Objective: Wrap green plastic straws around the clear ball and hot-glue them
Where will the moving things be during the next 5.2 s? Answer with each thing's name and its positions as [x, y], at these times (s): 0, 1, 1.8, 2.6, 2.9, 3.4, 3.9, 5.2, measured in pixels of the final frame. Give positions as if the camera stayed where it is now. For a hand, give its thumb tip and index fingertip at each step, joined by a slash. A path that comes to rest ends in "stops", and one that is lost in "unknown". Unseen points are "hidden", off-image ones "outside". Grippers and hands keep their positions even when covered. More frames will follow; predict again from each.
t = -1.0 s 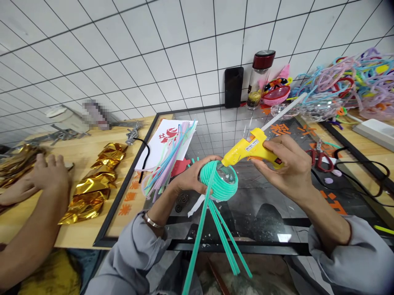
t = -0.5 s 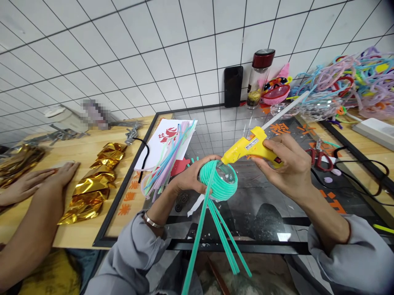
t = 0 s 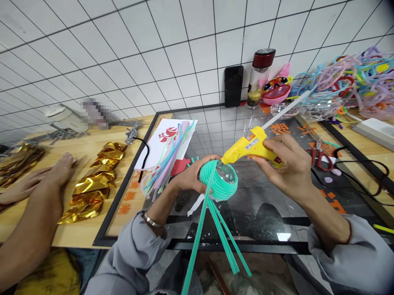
yellow hot glue gun: [252, 146] [252, 146] [252, 147] [258, 147] stops
left hand: [212, 197]/[222, 160] [213, 197]/[222, 160] [212, 198]/[223, 160] [215, 197]/[226, 164] [216, 197]/[227, 163] [216, 192]/[221, 159] [215, 191]/[221, 162] [226, 206]/[224, 159]
right hand: [254, 155]/[257, 148] [254, 154]/[257, 146] [252, 158]/[256, 149] [258, 152]/[264, 152] [243, 157]/[241, 140] [226, 184]/[220, 157] [224, 183]/[219, 160] [226, 179]/[222, 162]

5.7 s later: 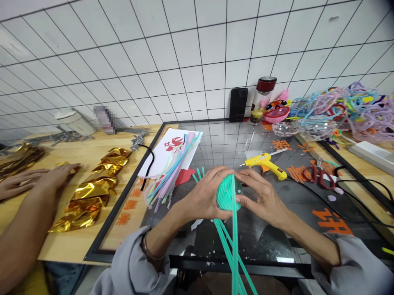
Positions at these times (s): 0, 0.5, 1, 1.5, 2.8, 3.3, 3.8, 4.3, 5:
left hand: [232, 216]/[237, 174] [232, 216]/[238, 176] [232, 214]/[238, 176] [233, 215]/[238, 175] [232, 216]/[236, 181] [230, 213]/[236, 183] [231, 214]/[236, 182] [231, 213]/[236, 177] [232, 226]/[235, 176]
right hand: [235, 197]/[230, 176] [234, 197]/[230, 178] [233, 196]/[229, 178] [232, 197]/[228, 178] [232, 198]/[232, 167] [238, 202]/[234, 201] [243, 197]/[233, 195] [241, 198]/[231, 197] [239, 202]/[232, 199]

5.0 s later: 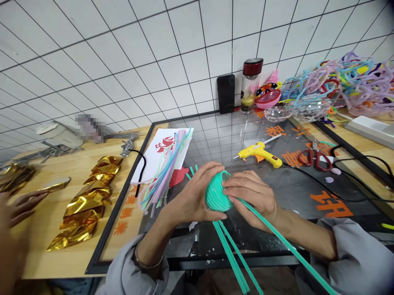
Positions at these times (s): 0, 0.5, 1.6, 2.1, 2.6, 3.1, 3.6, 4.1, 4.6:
clear ball wrapped in green straws: [219, 192] [218, 196] [219, 193] [220, 194] [221, 191] [220, 186] [225, 186] [228, 173] [229, 175]
left hand: [228, 223]/[226, 171] [224, 218]/[226, 180] [224, 216]/[226, 178] [223, 216]/[226, 178] [225, 212]/[227, 173] [227, 205]/[229, 168] [231, 204]/[234, 167] [233, 189]/[235, 157] [234, 191]/[236, 156]
right hand: [232, 198]/[224, 196] [231, 202]/[223, 199] [239, 191]/[226, 177] [238, 189]/[227, 164] [235, 189]/[228, 155] [225, 197]/[226, 154] [227, 194]/[231, 153] [230, 182]/[231, 149] [229, 180]/[231, 145]

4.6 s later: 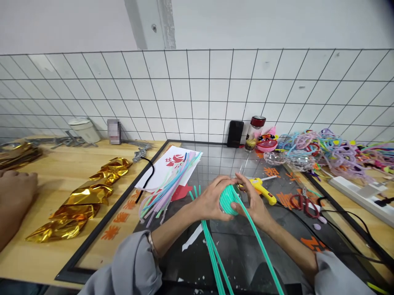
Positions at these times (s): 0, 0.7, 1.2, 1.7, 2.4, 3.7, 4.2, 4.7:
left hand: [232, 217]/[239, 183] [231, 217]/[237, 182] [230, 216]/[235, 183] [229, 216]/[234, 185] [229, 217]/[235, 184] [225, 221]/[232, 187] [228, 223]/[233, 189] [228, 221]/[230, 187]
right hand: [230, 203]/[235, 174] [230, 203]/[237, 174] [231, 202]/[236, 175] [231, 202]/[230, 182] [231, 203]/[234, 177] [229, 207]/[235, 177] [229, 205]/[234, 177] [226, 218]/[229, 180]

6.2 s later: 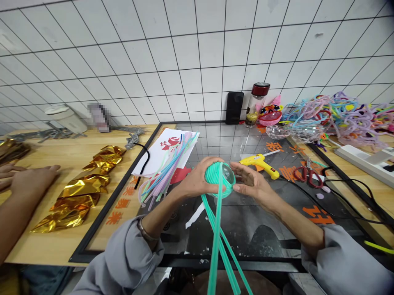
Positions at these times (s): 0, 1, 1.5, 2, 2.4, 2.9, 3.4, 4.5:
left hand: [226, 191]/[224, 165] [226, 188]/[224, 164] [225, 188]/[224, 163] [225, 187]/[224, 163] [226, 187]/[223, 163] [225, 187]/[224, 164] [223, 188]/[223, 163] [230, 200]/[229, 160]
right hand: [232, 186]/[229, 165] [228, 182]/[226, 167] [227, 180]/[226, 166] [227, 178]/[226, 166] [226, 179]/[228, 163] [226, 178]/[226, 166] [255, 157]/[257, 151] [233, 186]/[231, 166]

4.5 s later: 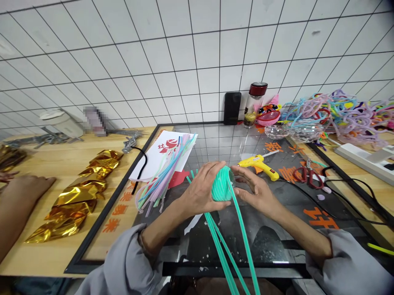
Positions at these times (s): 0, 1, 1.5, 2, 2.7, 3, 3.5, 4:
left hand: [229, 204]/[227, 163] [225, 203]/[228, 168] [226, 203]/[225, 166] [221, 193]/[217, 164] [220, 194]/[218, 166] [222, 197]/[219, 166] [221, 200]/[223, 169] [222, 201]/[224, 172]
right hand: [232, 189]/[229, 168] [228, 196]/[225, 167] [231, 191]/[227, 168] [253, 168]/[263, 165] [256, 165]/[262, 162] [253, 166]/[261, 165] stops

